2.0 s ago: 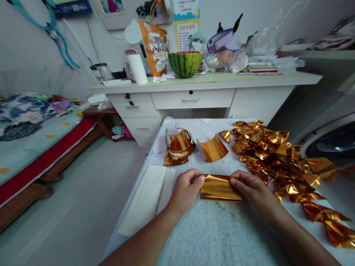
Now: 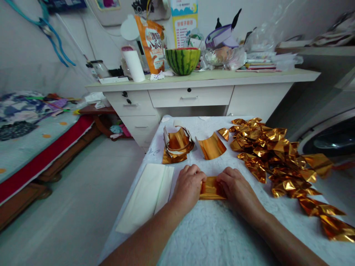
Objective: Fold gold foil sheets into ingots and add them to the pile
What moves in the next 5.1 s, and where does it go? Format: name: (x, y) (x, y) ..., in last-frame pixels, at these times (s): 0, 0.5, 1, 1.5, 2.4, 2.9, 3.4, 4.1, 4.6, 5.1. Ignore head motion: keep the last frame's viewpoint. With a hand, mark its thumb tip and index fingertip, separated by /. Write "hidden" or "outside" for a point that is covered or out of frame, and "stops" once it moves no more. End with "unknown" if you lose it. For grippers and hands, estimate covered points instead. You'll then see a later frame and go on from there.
left hand: (200, 180)/(205, 184) (208, 191)/(206, 187) (204, 199)/(206, 188) (202, 200)/(205, 188) (199, 200)/(204, 193) (212, 211)/(210, 199) (207, 198)/(207, 200) (205, 191)/(205, 197) (202, 189)/(200, 193) (200, 188)/(199, 193)
right hand: (223, 181)/(219, 189) (213, 187)/(217, 187) (206, 195)/(216, 188) (226, 195)/(227, 182) (229, 195)/(228, 199) (217, 198)/(217, 203) (222, 197)/(216, 201) (224, 189)/(224, 198) (225, 188)/(226, 193) (225, 189)/(225, 192)

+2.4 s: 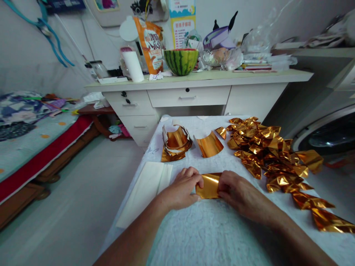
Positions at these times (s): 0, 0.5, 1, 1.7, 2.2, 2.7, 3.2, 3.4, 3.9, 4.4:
left hand: (197, 196)/(202, 190) (209, 207)/(207, 196) (204, 195)/(204, 196) (203, 188)/(203, 194) (199, 186)/(197, 190) (198, 186)/(197, 190) stops
right hand: (225, 191)/(225, 195) (214, 195)/(214, 199) (219, 194)/(213, 198) (220, 186)/(221, 194) (222, 185)/(222, 190) stops

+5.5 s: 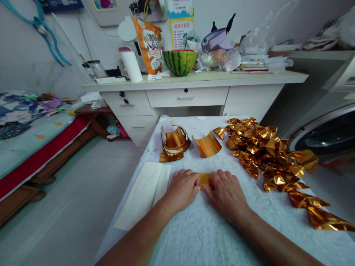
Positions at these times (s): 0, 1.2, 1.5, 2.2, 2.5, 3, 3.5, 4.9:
gold foil sheet with white backing: (206, 180) (210, 182) (211, 182) (208, 181) (209, 179) (209, 180) (211, 177) (214, 184)
left hand: (197, 185)/(196, 187) (195, 187)/(195, 188) (195, 187)/(196, 189) (203, 195)/(199, 188) (203, 186)/(203, 187) (205, 186)/(204, 188) (199, 179)/(202, 181) (195, 176)/(198, 177)
right hand: (205, 185)/(212, 184) (227, 186)/(223, 179) (230, 185)/(229, 187) (217, 188)/(217, 192) (218, 187)/(217, 191) (213, 185)/(212, 189) (224, 176)/(220, 179) (228, 187)/(220, 178)

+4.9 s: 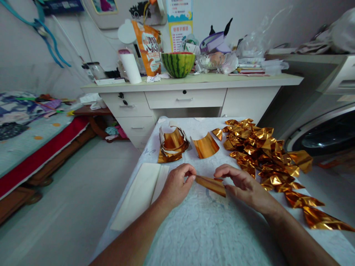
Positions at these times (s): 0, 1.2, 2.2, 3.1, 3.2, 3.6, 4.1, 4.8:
gold foil sheet with white backing: (211, 185) (211, 186) (208, 174) (210, 171) (210, 169) (205, 166) (197, 165) (203, 168)
left hand: (193, 177)/(196, 177) (194, 173)/(196, 175) (197, 176)/(191, 160) (190, 171)/(190, 163) (197, 177)/(202, 176) (208, 187)/(215, 175) (206, 182)/(200, 180) (194, 177)/(195, 178)
right hand: (225, 187)/(217, 179) (222, 187)/(218, 187) (227, 174)/(224, 157) (225, 170)/(228, 173) (225, 170)/(227, 173) (214, 175)/(214, 177) (210, 189)/(200, 177) (220, 170)/(221, 162)

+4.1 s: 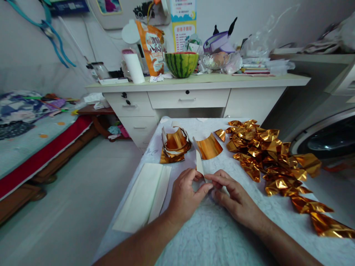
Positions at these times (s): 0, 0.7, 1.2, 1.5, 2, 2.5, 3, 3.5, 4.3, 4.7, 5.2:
gold foil sheet with white backing: (200, 166) (207, 170) (211, 179) (211, 184) (210, 188) (213, 190) (215, 190) (213, 186) stops
left hand: (209, 184)/(203, 181) (197, 179)/(198, 180) (198, 178)/(192, 164) (195, 180)/(197, 178) (195, 187)/(199, 190) (202, 192)/(213, 191) (204, 196)/(215, 193) (221, 218)/(216, 192) (203, 188)/(206, 191) (204, 188)/(209, 188) (207, 190)/(218, 185)
right hand: (214, 191)/(203, 178) (224, 172)/(225, 164) (225, 172)/(228, 175) (222, 175)/(224, 180) (223, 182)/(220, 178) (224, 182)/(218, 184) (233, 195)/(218, 191) (226, 192)/(225, 197) (221, 183)/(221, 179) (220, 182)/(220, 179) (217, 183)/(220, 182)

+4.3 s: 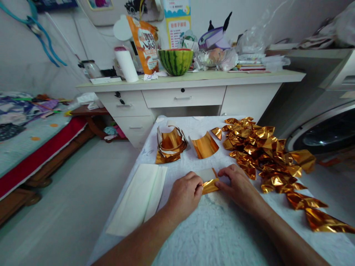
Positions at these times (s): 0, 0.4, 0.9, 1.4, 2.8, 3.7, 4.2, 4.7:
left hand: (199, 187)/(203, 190) (200, 187)/(205, 187) (204, 189)/(214, 184) (204, 190)/(214, 188) (202, 189)/(210, 190) (203, 189)/(214, 185) stops
right hand: (217, 182)/(218, 177) (217, 181)/(216, 178) (214, 181)/(217, 180) (215, 181)/(218, 176) (217, 178)/(213, 169) (221, 177)/(211, 177) (222, 177)/(215, 168) (219, 180)/(214, 170)

